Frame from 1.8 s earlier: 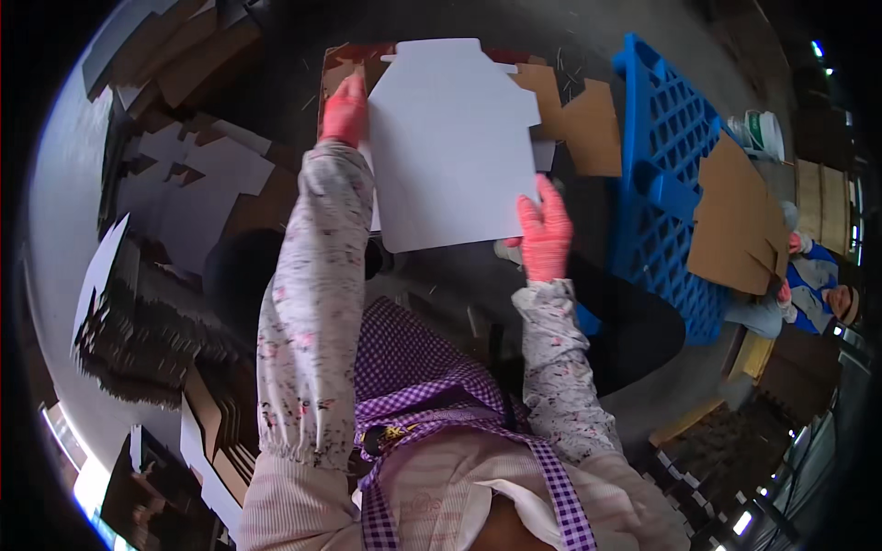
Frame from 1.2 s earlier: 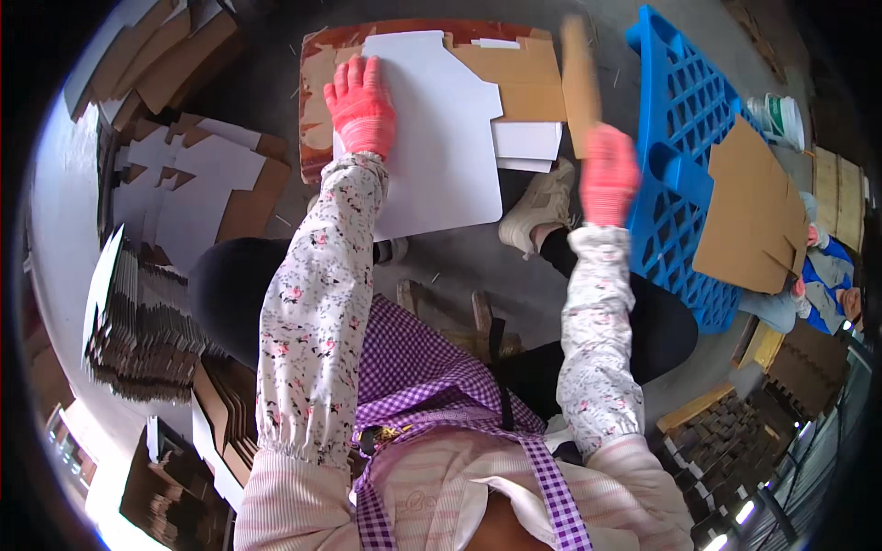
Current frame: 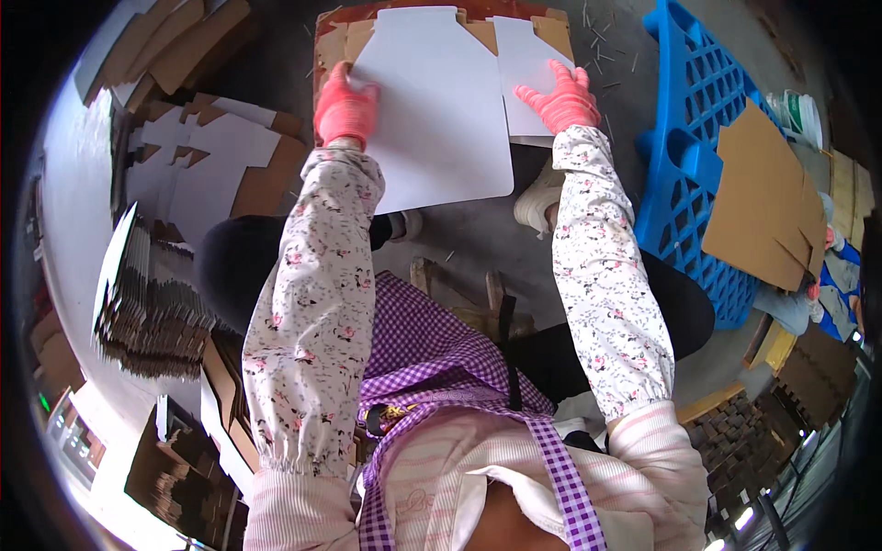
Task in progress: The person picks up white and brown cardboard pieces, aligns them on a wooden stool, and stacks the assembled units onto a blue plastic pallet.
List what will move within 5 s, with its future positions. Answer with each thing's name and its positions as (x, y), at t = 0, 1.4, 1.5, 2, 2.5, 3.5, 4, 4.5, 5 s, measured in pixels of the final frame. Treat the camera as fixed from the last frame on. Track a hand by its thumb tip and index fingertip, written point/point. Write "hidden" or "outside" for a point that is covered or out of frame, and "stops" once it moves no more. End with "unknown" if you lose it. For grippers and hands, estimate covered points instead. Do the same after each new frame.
white and brown cardboard blank: (761, 200) hidden (857, 235) (455, 97) (443, 98) (457, 89) (457, 89) hidden hidden
white and brown cardboard blank: hidden (772, 208) (772, 208) (772, 208) (772, 208) (772, 208) (859, 248) (473, 96) (433, 89)
left hand: (377, 88)/(354, 69) (469, 85)/(494, 78) (478, 85)/(499, 79) (374, 40)/(364, 46) (388, 61)/(378, 38) (463, 88)/(489, 74) (457, 87)/(486, 74) (371, 40)/(371, 45) (386, 66)/(337, 46)

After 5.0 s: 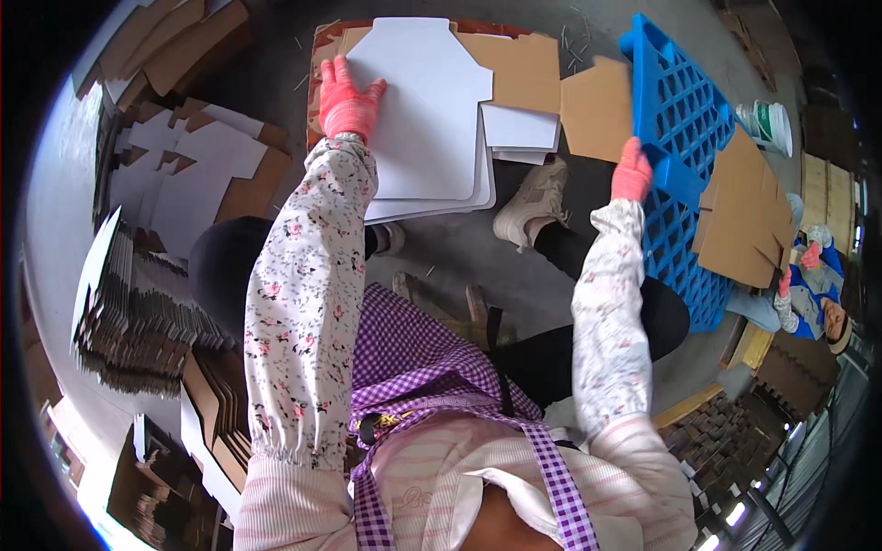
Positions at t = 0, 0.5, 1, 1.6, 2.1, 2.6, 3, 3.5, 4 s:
white and brown cardboard blank: (744, 209) (744, 209) (744, 209) (744, 209) (744, 209) (839, 243) (477, 101) (438, 109) (436, 112)
left hand: (386, 80)/(341, 57) (376, 82)/(340, 55) (360, 73)/(320, 68) (455, 108)/(487, 89) (450, 106)/(483, 93) (443, 103)/(475, 91) (383, 69)/(371, 57) (385, 82)/(337, 63) (403, 96)/(396, 56)
right hand: (632, 137)/(627, 146) (491, 118)/(526, 88) (488, 124)/(531, 87) (486, 128)/(527, 87) (685, 205)/(734, 202) (835, 326)/(851, 315) (550, 166)/(568, 137) (632, 146)/(633, 154) (496, 117)/(534, 90)

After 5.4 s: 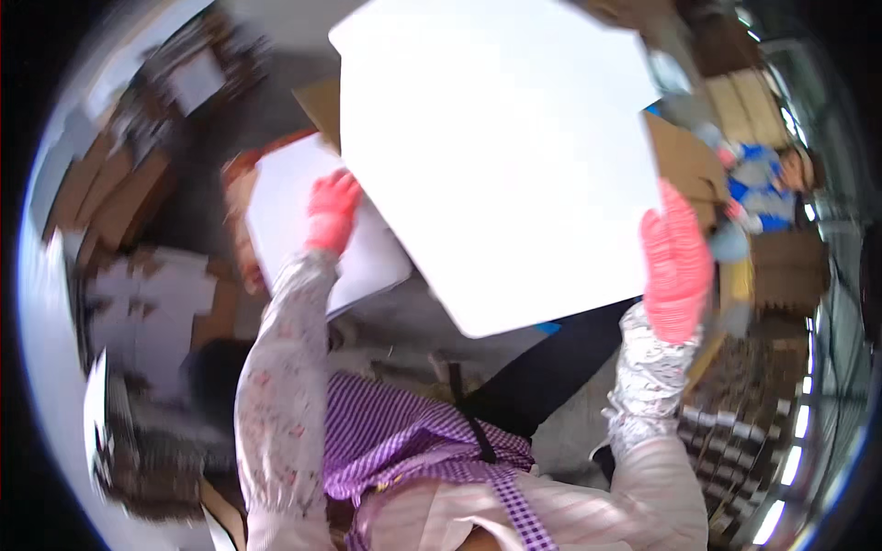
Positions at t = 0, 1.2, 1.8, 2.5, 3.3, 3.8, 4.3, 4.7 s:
white and brown cardboard blank: (496, 152) (338, 217) (343, 210) (335, 201) (335, 201) hidden hidden hidden
white and brown cardboard blank: (685, 168) (685, 168) (685, 168) (685, 168) (736, 146) (364, 200) (331, 214) (336, 212)
left hand: (346, 201)/(346, 182) (273, 200)/(252, 180) (332, 205)/(341, 179) (346, 216)/(361, 193) (348, 207)/(364, 188) (252, 186)/(260, 187) (281, 205)/(241, 194) (284, 204)/(256, 186)
right hand: (646, 215)/(658, 177) (392, 201)/(416, 167) (387, 209)/(411, 166) (449, 162)/(464, 141) (774, 189)/(782, 162) (410, 237)/(418, 202) (502, 162)/(503, 163) (375, 209)/(390, 165)

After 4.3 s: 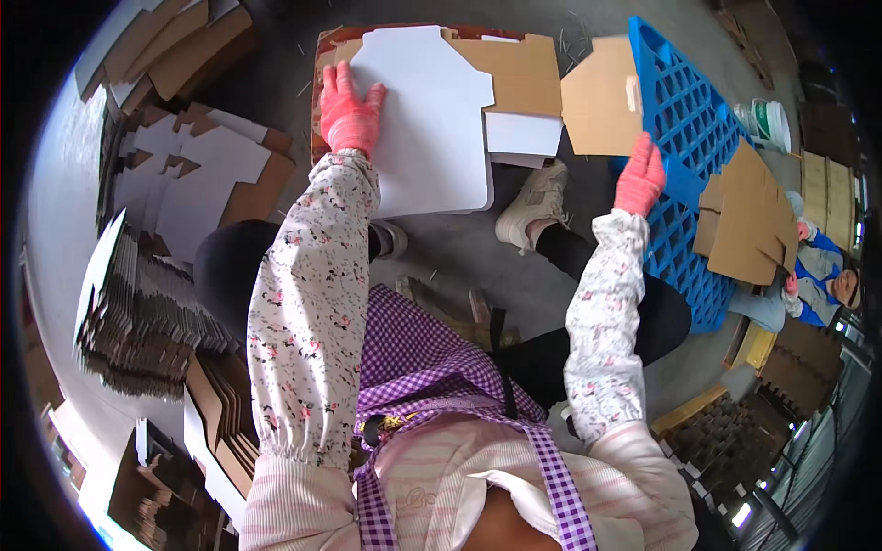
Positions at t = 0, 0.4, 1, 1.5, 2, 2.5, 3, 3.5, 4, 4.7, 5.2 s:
white and brown cardboard blank: (751, 214) (751, 214) (751, 214) (751, 214) (759, 221) (792, 218) (719, 207) (819, 239) (480, 120) (452, 114) (449, 115)
left hand: (386, 86)/(344, 62) (391, 85)/(364, 58) (388, 81)/(370, 60) (466, 107)/(484, 85) (459, 105)/(483, 90) (461, 103)/(488, 89) (461, 101)/(486, 86) (465, 102)/(491, 88) (360, 53)/(382, 60) (394, 85)/(372, 48) (386, 76)/(378, 52)
right hand: (634, 134)/(630, 135) (489, 124)/(519, 87) (496, 131)/(519, 91) (504, 136)/(521, 95) (705, 241)/(735, 236) (844, 283)/(852, 276) (589, 229)/(652, 182) (819, 317)/(837, 307) (525, 174)/(546, 143) (518, 111)/(553, 89) (515, 105)/(556, 79)

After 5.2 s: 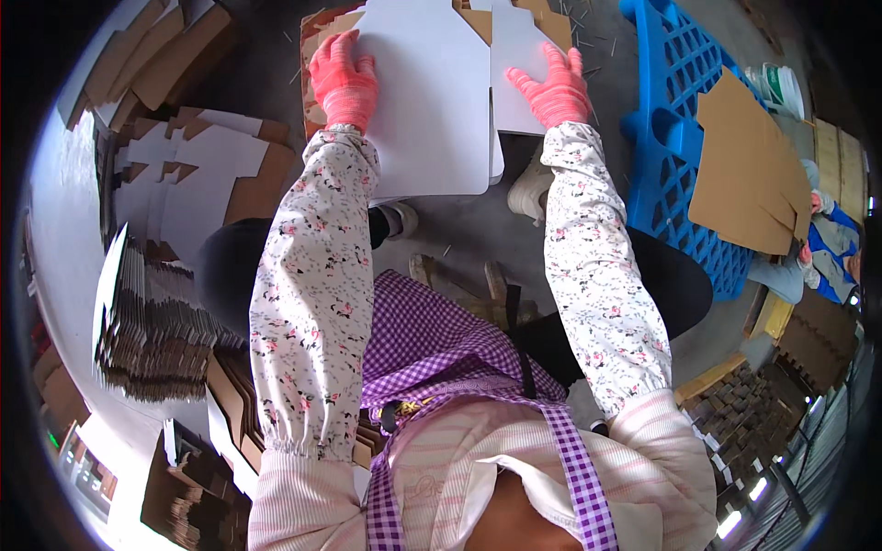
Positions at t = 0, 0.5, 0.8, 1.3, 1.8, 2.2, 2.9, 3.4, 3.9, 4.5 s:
white and brown cardboard blank: (747, 168) (747, 168) (747, 168) (755, 178) (727, 155) (442, 80) (438, 84) (440, 77) stops
left hand: (371, 56)/(360, 33) (479, 85)/(509, 71) (456, 83)/(486, 70) (460, 78)/(495, 69) (468, 82)/(501, 67) (342, 34)/(352, 33) (375, 65)/(327, 44) (470, 69)/(493, 46) (472, 80)/(502, 63) (471, 77)/(499, 56)
right hand: (510, 74)/(552, 44) (531, 84)/(564, 52) (662, 165)/(712, 147) (678, 183)/(711, 174) (806, 272)/(830, 247) (488, 120)/(515, 91) (504, 92)/(533, 56) (540, 73)/(574, 46) (576, 72)/(570, 69) (563, 64)/(568, 59)

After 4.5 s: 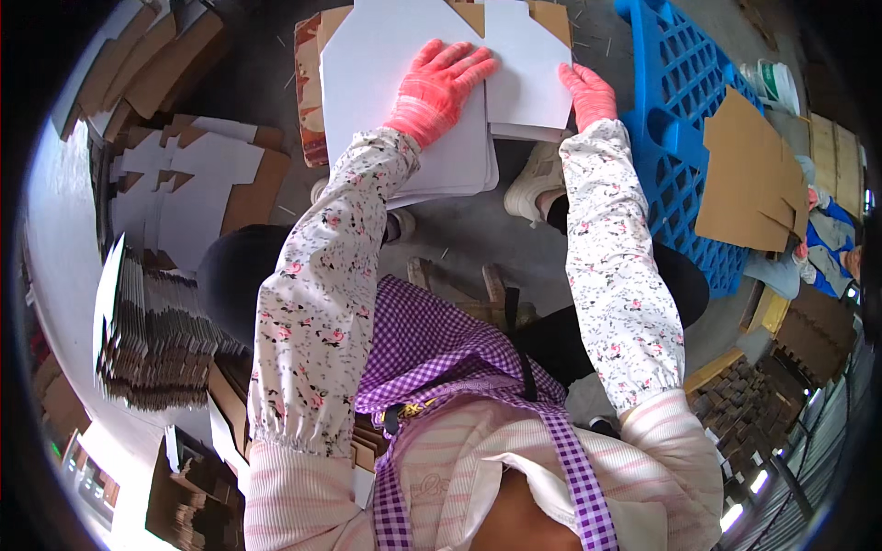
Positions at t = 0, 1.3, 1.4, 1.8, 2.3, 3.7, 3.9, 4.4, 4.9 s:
white and brown cardboard blank: (750, 175) (750, 175) (750, 175) (770, 165) (482, 93) (436, 85) (436, 83) stops
white and brown cardboard blank: hidden hidden hidden (752, 176) (752, 176) (752, 176) (752, 176) (752, 176) (826, 211)
left hand: (466, 81)/(494, 60) (446, 76)/(473, 58) (449, 72)/(476, 55) (443, 70)/(468, 54) (386, 48)/(392, 31) (370, 54)/(359, 36) (405, 59)/(411, 32) (446, 84)/(476, 63) (451, 81)/(478, 63)
right hand: (558, 65)/(563, 61) (608, 94)/(644, 69) (667, 149)/(714, 137) (760, 217)/(766, 213) (564, 161)/(590, 120) (485, 102)/(525, 60) (487, 100)/(526, 60) (656, 172)/(705, 160) (826, 297)/(838, 285)

